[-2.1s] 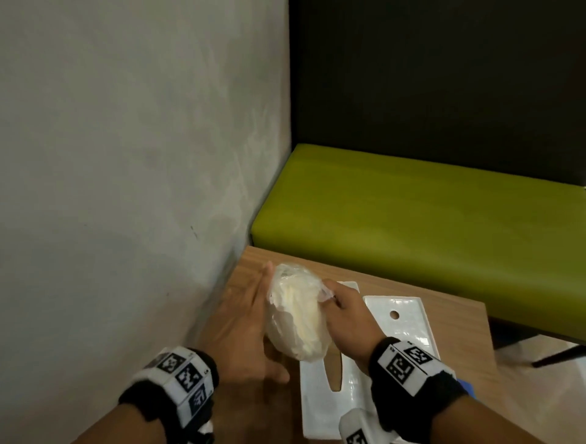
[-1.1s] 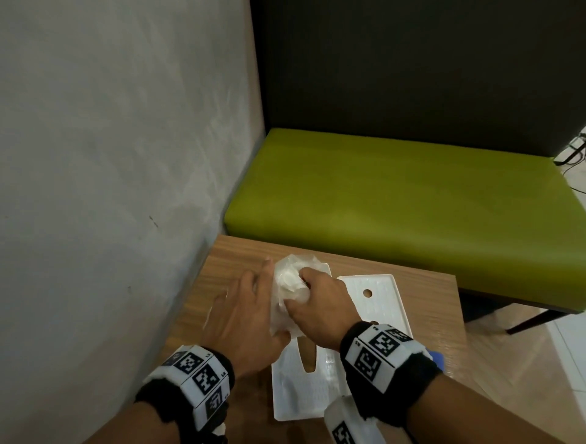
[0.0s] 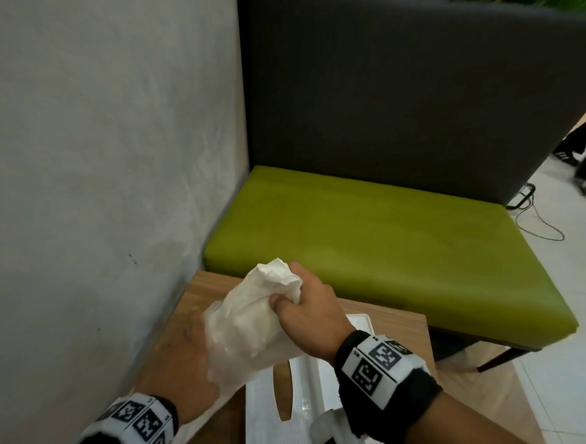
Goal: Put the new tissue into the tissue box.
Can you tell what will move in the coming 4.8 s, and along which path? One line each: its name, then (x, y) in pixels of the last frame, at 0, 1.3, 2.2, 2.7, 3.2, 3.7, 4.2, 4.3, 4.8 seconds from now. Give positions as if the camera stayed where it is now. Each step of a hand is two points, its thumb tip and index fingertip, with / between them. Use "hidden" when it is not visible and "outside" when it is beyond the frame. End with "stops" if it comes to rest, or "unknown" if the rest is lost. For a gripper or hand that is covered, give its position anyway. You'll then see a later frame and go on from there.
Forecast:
clear plastic tissue bag: (229, 359) (191, 359) (191, 359) (191, 359) (191, 359) (191, 359) (175, 387) (160, 395) (138, 400)
stack of white tissues: (255, 313) (275, 344) (280, 363) (280, 358) (280, 366) (281, 366) (245, 374) stops
stack of white tissues: hidden hidden (177, 391) (177, 391) (177, 391) (177, 391) (188, 404) (178, 411) (174, 410)
left hand: (229, 373)/(202, 302) (291, 326)/(283, 310) (279, 371)/(254, 328) (262, 354)/(262, 333) (262, 365)/(273, 351) (273, 389)/(278, 365) (179, 374)/(176, 345) (169, 387)/(166, 351) (124, 402)/(138, 397)
right hand: (278, 293)/(277, 289) (296, 309)/(317, 302) (294, 359)/(302, 322) (298, 351)/(296, 332) (297, 373)/(293, 352) (300, 384)/(299, 374) (219, 380)/(208, 361) (202, 397)/(181, 377) (215, 355)/(204, 330)

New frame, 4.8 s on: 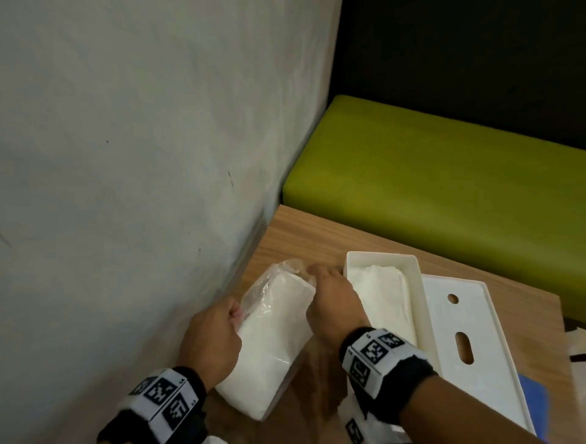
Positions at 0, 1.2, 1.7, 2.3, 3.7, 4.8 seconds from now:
clear plastic tissue bag: (269, 337) (297, 325) (320, 322) (335, 316) (310, 347) (324, 317)
stack of white tissues: (270, 343) (307, 305) (322, 303) (341, 297) (500, 296) (449, 353)
left hand: (225, 327)/(239, 325) (315, 323)/(310, 258) (307, 306)/(319, 300) (331, 305)/(337, 291) (316, 305)/(279, 257) (396, 321)/(393, 304)
right hand: (319, 298)/(304, 269) (309, 293)/(306, 286) (324, 301)/(313, 266) (336, 304)/(330, 272) (463, 260)/(465, 259) (422, 325)/(419, 308)

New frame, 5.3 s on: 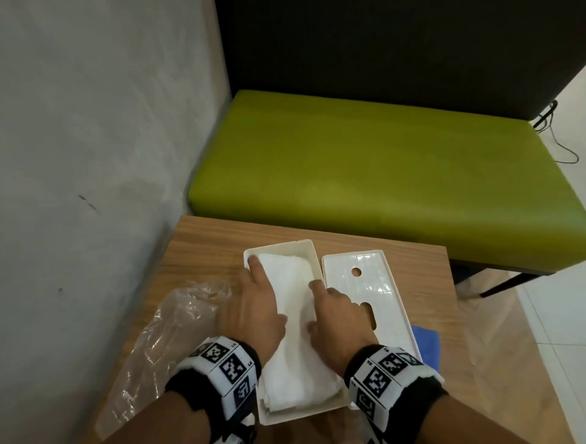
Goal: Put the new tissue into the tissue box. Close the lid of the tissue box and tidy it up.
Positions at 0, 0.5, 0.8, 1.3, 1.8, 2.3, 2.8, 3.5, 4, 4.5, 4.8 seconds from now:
stack of white tissues: (295, 331) (298, 325) (300, 320) (290, 344) (290, 344) (290, 344) hidden hidden hidden hidden hidden
white tissue box lid with holes: (366, 316) (366, 316) (366, 316) (363, 315) (380, 280) (303, 276) (282, 317) (290, 317) (293, 319) stops
left hand: (287, 314)/(254, 258) (293, 361)/(298, 285) (299, 355)/(301, 284) (299, 312)/(292, 288) (288, 284)/(289, 275) (261, 255)/(281, 255) (239, 303)/(243, 301) (255, 300)/(253, 298) (255, 304)/(251, 308) (254, 281)/(251, 243) (245, 283)/(249, 248)
right hand: (310, 314)/(308, 285) (314, 317)/(313, 309) (311, 313)/(308, 302) (339, 329)/(356, 289) (364, 274)/(363, 249) (322, 257)/(297, 245) (324, 303)/(314, 314) (332, 307)/(323, 308) (338, 308)/(327, 313) (326, 282)/(315, 247) (330, 271)/(311, 257)

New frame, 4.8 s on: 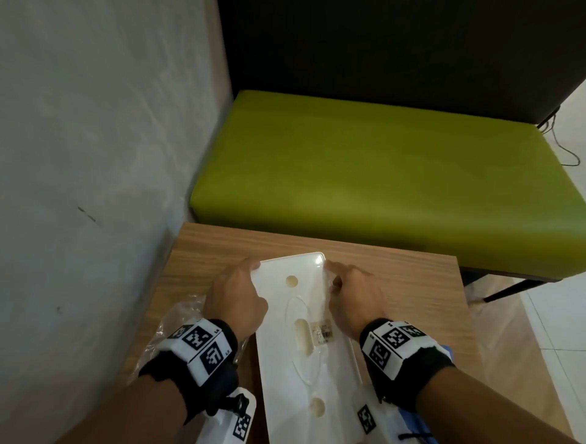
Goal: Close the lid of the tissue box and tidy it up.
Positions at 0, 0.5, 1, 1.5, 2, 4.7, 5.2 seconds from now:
white plastic tissue box: (307, 352) (307, 357) (307, 360) (310, 384) (312, 350) hidden (326, 322)
white tissue box lid with holes: (304, 338) (304, 343) (306, 352) (308, 381) (313, 347) hidden hidden
left hand: (252, 298)/(256, 260) (284, 336)/(264, 274) (260, 387)/(260, 396) outside/(259, 438) (273, 419)/(269, 421) unknown
right hand: (341, 285)/(321, 269) (332, 301)/(328, 280) (358, 360)/(355, 358) (372, 417)/(361, 421) (367, 414)/(358, 397) unknown

